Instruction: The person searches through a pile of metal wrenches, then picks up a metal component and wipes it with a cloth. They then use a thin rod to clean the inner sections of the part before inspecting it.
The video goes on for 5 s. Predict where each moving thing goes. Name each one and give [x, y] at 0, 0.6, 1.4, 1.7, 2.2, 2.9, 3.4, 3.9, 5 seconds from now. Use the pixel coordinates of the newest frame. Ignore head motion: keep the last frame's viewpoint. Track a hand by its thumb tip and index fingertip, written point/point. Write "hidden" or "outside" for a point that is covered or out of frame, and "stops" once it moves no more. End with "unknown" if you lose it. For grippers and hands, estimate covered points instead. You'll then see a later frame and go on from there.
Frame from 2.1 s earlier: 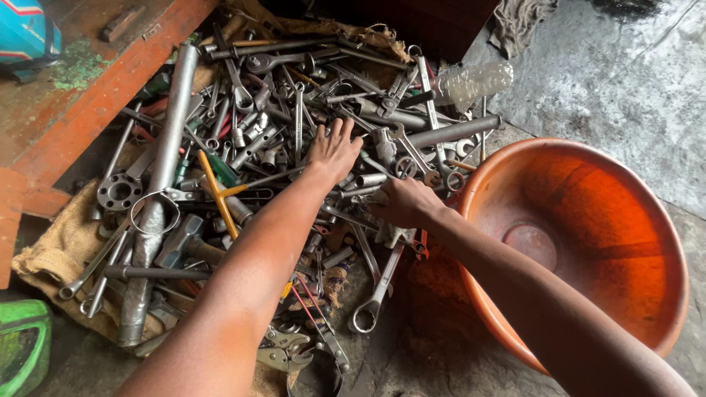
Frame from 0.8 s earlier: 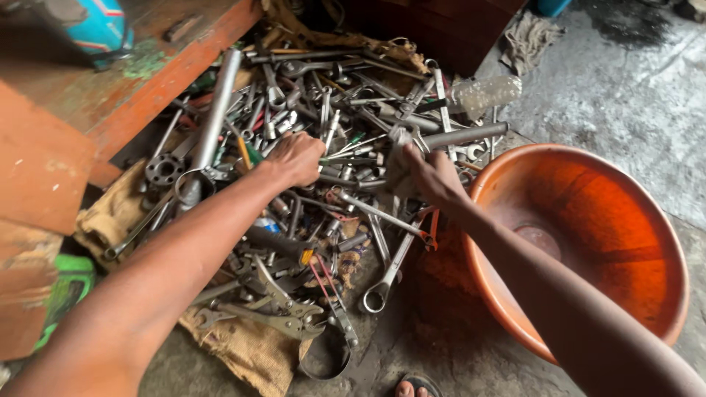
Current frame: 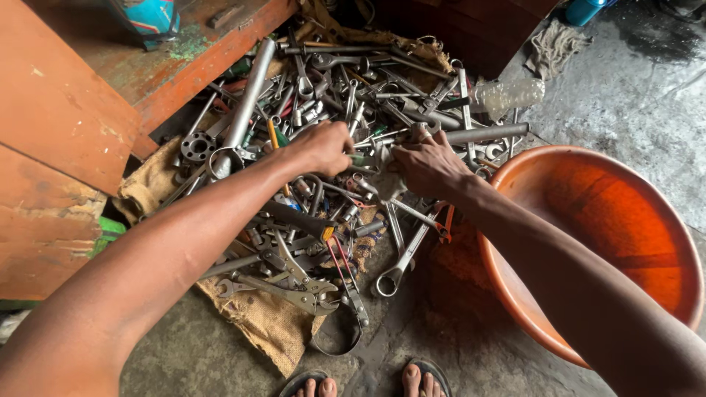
grey cloth rag: [393, 176] [397, 179] [389, 199] [392, 199] [385, 170] [385, 187] [397, 193] [412, 174] [397, 167]
green-handled knife: [357, 160] [392, 140] [357, 156] [364, 152] [361, 154] [358, 158] [368, 157] [364, 160] [382, 133]
left hand: [331, 164]/[344, 160] [385, 169]/[376, 168] [368, 154]/[385, 172] [381, 151]/[391, 161] [375, 157]/[386, 170] [366, 146]/[381, 147] [382, 161]/[380, 175] [373, 149]/[377, 161] [383, 146]/[391, 151]
right hand: [396, 167]/[392, 164] [395, 162]/[382, 169] [377, 177]/[374, 178] [397, 151]/[383, 172] [368, 182]/[369, 186] [381, 185]/[375, 192] [398, 160]/[393, 172] [423, 142]/[409, 167] [408, 140]/[400, 161]

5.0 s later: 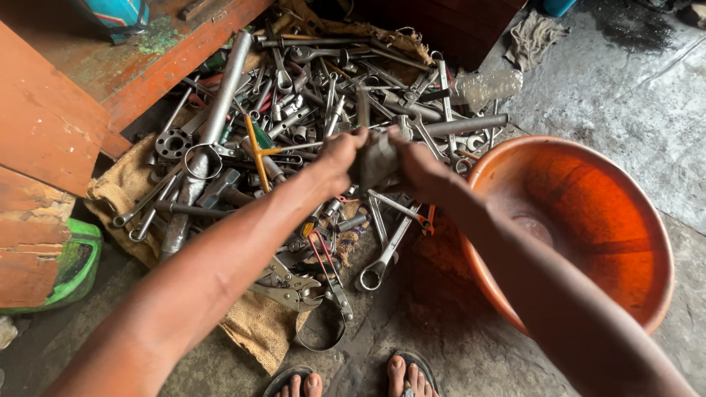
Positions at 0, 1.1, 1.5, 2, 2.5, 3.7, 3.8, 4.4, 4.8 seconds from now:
grey cloth rag: [378, 161] [380, 152] [372, 150] [373, 150] [389, 143] [451, 131] [441, 145] [527, 208] [439, 160]
green-handled knife: [363, 127] [362, 133] [354, 136] [354, 129] [358, 112] [390, 130] [416, 142] [579, 241] [579, 241]
left hand: [364, 140]/[372, 145] [363, 134]/[370, 128] [357, 132]/[361, 123] [348, 130]/[356, 122] [346, 106]/[357, 114] [378, 121]/[378, 130] [399, 126]/[392, 139] [389, 163]/[370, 160] [377, 160]/[374, 167]
right hand: [389, 134]/[381, 155] [379, 139]/[367, 155] [375, 149]/[362, 149] [382, 139]/[366, 147] [390, 143]/[384, 144] [439, 145]/[439, 141] [432, 153]/[428, 157] [528, 222]/[521, 218] [433, 163]/[440, 173]

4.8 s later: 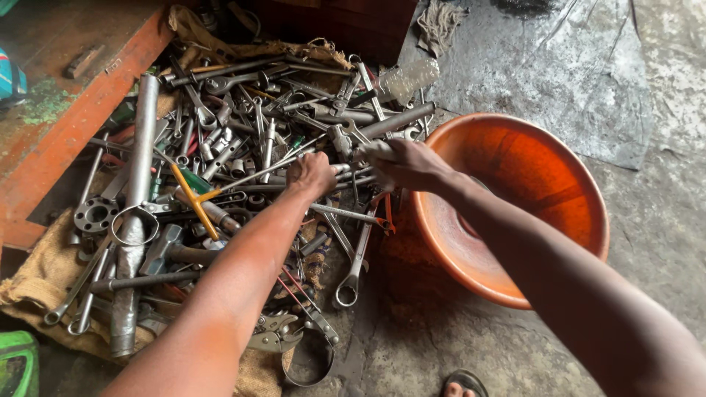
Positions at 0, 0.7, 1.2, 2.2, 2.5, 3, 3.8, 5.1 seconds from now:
grey cloth rag: [378, 160] [361, 138] [329, 165] [338, 162] [327, 180] [313, 174] [319, 180] [356, 169]
short steel tube socket: [338, 169] [308, 162] [310, 152] [304, 153] [314, 174] [299, 168] [306, 174] [291, 144]
left hand: [322, 173]/[321, 180] [283, 157]/[286, 158] [303, 156]/[310, 159] [287, 142]/[287, 156] [298, 188]/[301, 184] [279, 186]/[281, 183] [281, 193]/[288, 193] [309, 169]/[306, 181]
right hand: [374, 164]/[383, 170] [371, 123]/[366, 138] [321, 175]/[318, 174] [331, 171]/[324, 164] [334, 191]/[339, 191] [335, 169]/[322, 164] [337, 178]/[329, 173] [369, 128]/[357, 166]

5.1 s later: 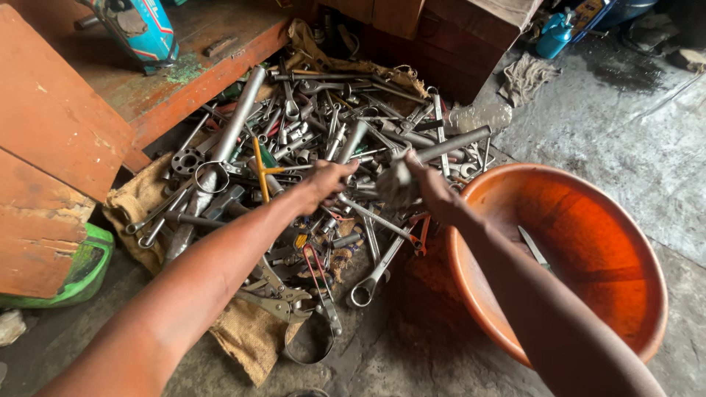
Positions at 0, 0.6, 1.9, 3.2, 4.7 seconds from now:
grey cloth rag: [397, 183] [391, 181] [361, 187] [390, 191] [384, 202]
short steel tube socket: [350, 147] [381, 152] [355, 183] [340, 170] [372, 182]
left hand: [358, 172]/[352, 182] [386, 178]/[383, 190] [332, 196]/[342, 191] [343, 183]/[338, 185] [338, 173]/[344, 178]
right hand: [421, 151]/[399, 181] [384, 163]/[378, 173] [378, 189]/[378, 177] [407, 186]/[395, 185] [403, 149]/[395, 156]

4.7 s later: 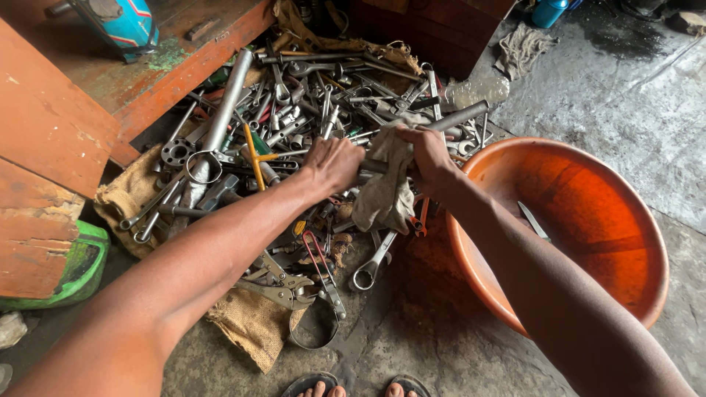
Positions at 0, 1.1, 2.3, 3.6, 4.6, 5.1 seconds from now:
grey cloth rag: [385, 185] [375, 192] [396, 184] [388, 182] [370, 179] [373, 183]
short steel tube socket: [372, 165] [376, 170] [335, 177] [382, 169] [350, 153] [356, 147]
left hand: [336, 158]/[342, 162] [360, 147]/[344, 160] [357, 186]/[343, 190] [350, 168]/[361, 161] [327, 104]/[322, 129] [347, 123]/[343, 129]
right hand: [403, 129]/[395, 137] [406, 142]/[401, 145] [440, 117]/[426, 121] [404, 127]/[395, 138] [393, 128]/[380, 137] [382, 128]/[379, 133]

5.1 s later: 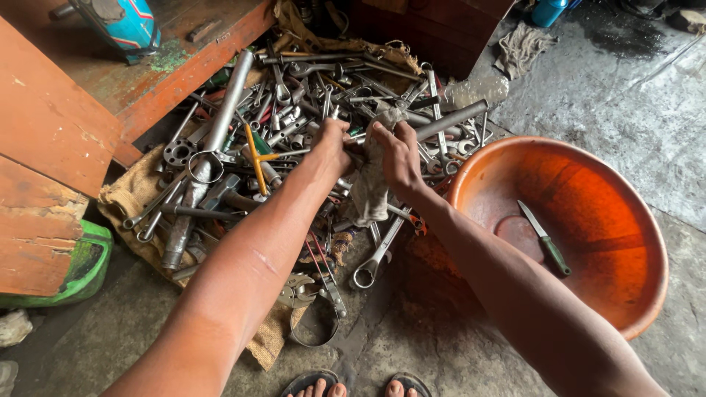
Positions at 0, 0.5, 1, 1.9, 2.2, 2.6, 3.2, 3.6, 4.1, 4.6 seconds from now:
grey cloth rag: [372, 182] [384, 207] [379, 189] [312, 176] [307, 182] [333, 181] [354, 128] [345, 141] [352, 160] [364, 199]
short steel tube socket: [355, 146] [378, 154] [522, 231] stops
long steel ring spanner: [395, 210] hidden hidden [366, 199] [361, 190] [340, 160] [347, 105] [329, 108] [334, 110] [397, 133]
left hand: [347, 123]/[342, 128] [384, 116]/[386, 135] [380, 120]/[379, 142] [290, 138]/[314, 148] [280, 149]/[307, 158] [323, 142]/[336, 157] [347, 112]/[363, 129] [354, 126]/[355, 145] [332, 128]/[343, 148] [368, 175]/[376, 181]
right hand: [381, 127]/[378, 132] [390, 180]/[387, 188] [372, 178]/[372, 187] [388, 216]/[395, 212] [390, 201]/[393, 199] [365, 172]/[356, 178] [377, 145]/[355, 165] [378, 140]/[376, 162] [371, 158]/[366, 157] [394, 124]/[384, 134]

